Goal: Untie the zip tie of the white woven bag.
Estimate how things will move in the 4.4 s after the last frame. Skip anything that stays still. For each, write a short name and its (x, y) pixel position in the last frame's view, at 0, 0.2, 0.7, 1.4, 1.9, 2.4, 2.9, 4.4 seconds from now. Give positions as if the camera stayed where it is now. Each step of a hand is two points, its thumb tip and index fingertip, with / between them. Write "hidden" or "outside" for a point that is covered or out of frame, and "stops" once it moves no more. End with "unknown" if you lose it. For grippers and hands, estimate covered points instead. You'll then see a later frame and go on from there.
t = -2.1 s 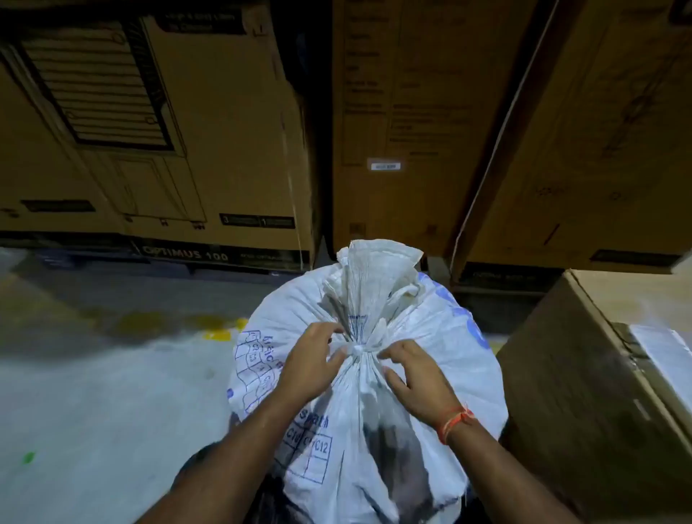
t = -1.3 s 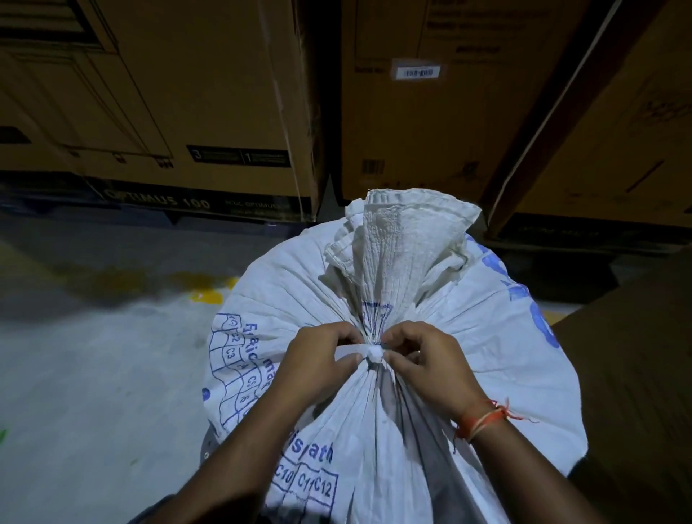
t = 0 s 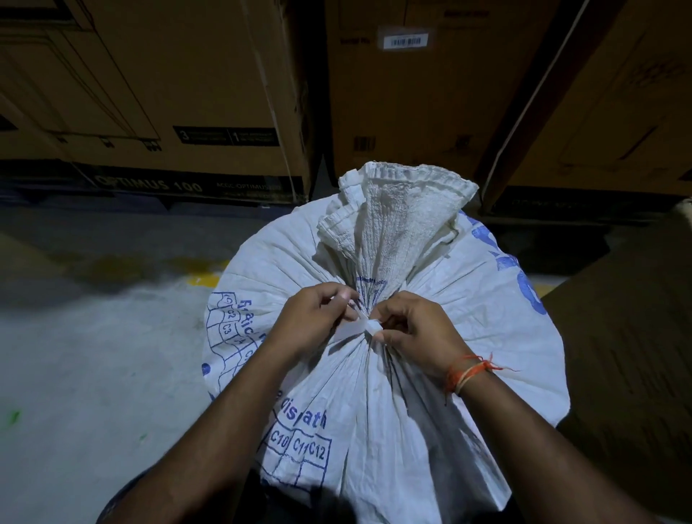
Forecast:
left hand: (348, 294)/(358, 299) (350, 317)/(358, 308) (354, 328)/(359, 307) (350, 317)/(349, 319) (350, 316)/(349, 321) (351, 319)/(350, 322) (357, 326)/(359, 328) (358, 331)/(362, 330)

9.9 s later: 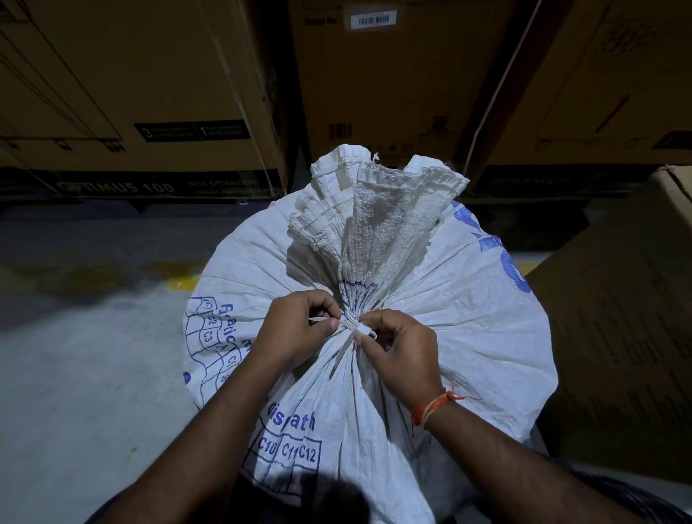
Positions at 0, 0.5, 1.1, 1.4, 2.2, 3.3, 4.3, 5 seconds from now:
left hand: (334, 324)/(337, 324) (345, 330)/(347, 327) (347, 329)/(350, 327) (340, 327)/(341, 323) (347, 328)/(347, 327) (343, 328)/(343, 325) stops

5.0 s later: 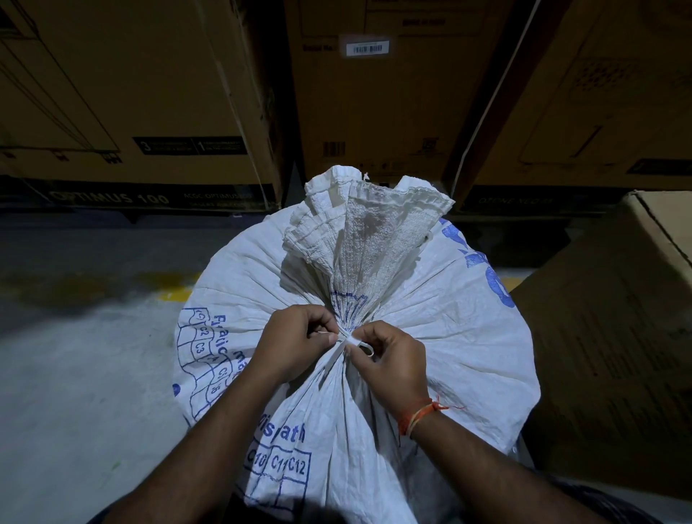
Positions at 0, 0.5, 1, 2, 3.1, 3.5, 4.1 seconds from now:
right hand: (348, 346)/(354, 340) (348, 346)/(353, 341) (347, 345)/(353, 340) (348, 346)/(353, 339) (348, 346)/(353, 340) (349, 347)/(361, 344) (365, 353)/(366, 357)

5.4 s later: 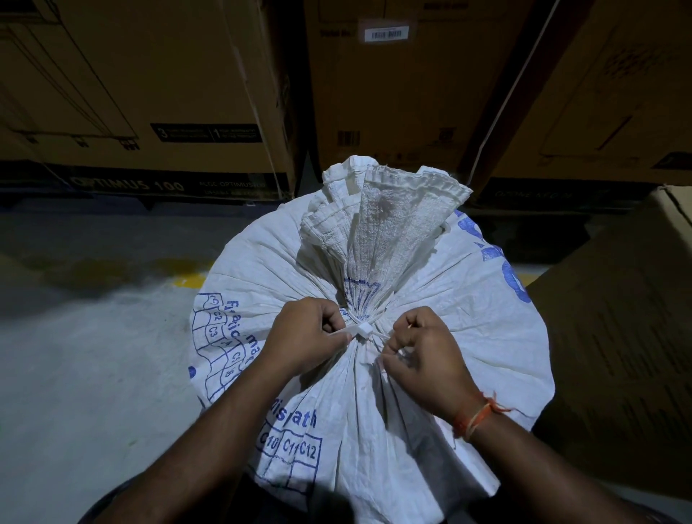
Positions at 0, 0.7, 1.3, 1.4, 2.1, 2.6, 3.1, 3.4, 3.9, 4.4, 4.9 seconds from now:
left hand: (350, 334)/(339, 337) (361, 335)/(347, 333) (356, 328)/(359, 326) stops
right hand: (385, 356)/(387, 360) (387, 344)/(378, 342) (379, 340)/(375, 341) (379, 339)/(375, 341) (386, 349)/(380, 350) (386, 344)/(384, 348) (378, 343)/(379, 347) (391, 352)/(391, 356) (385, 345)/(382, 348) (397, 353)/(395, 357) (382, 346)/(381, 350)

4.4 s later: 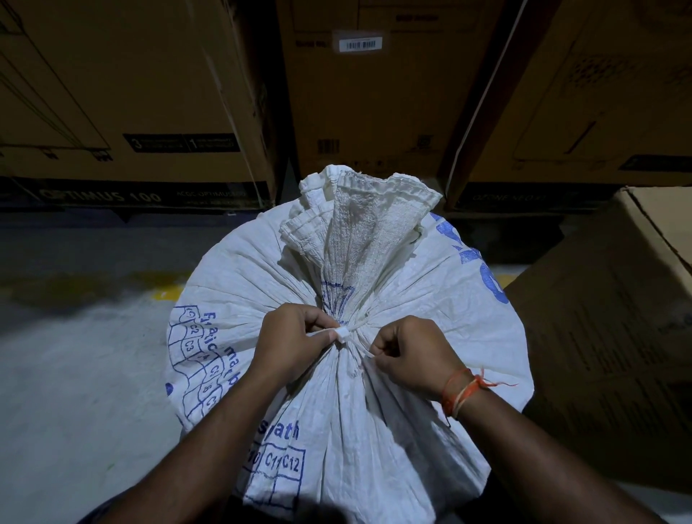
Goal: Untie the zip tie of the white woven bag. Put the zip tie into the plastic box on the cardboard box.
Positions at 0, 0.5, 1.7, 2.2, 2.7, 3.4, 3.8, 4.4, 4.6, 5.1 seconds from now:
white zip tie: (346, 334) (345, 335) (340, 347) (340, 343) (360, 334) (468, 349) (635, 319) outside outside outside
left hand: (336, 334)/(338, 332) (338, 335)/(337, 333) (331, 340)/(337, 332) (311, 327)/(315, 324) (316, 316)/(322, 308) (380, 335)/(391, 339) (533, 316)/(533, 305) outside outside outside
right hand: (378, 359)/(376, 364) (363, 353)/(362, 357) (353, 351)/(342, 338) (351, 365)/(353, 347) (373, 351)/(384, 355) (534, 411)/(537, 398) (674, 412)/(678, 397) outside outside outside

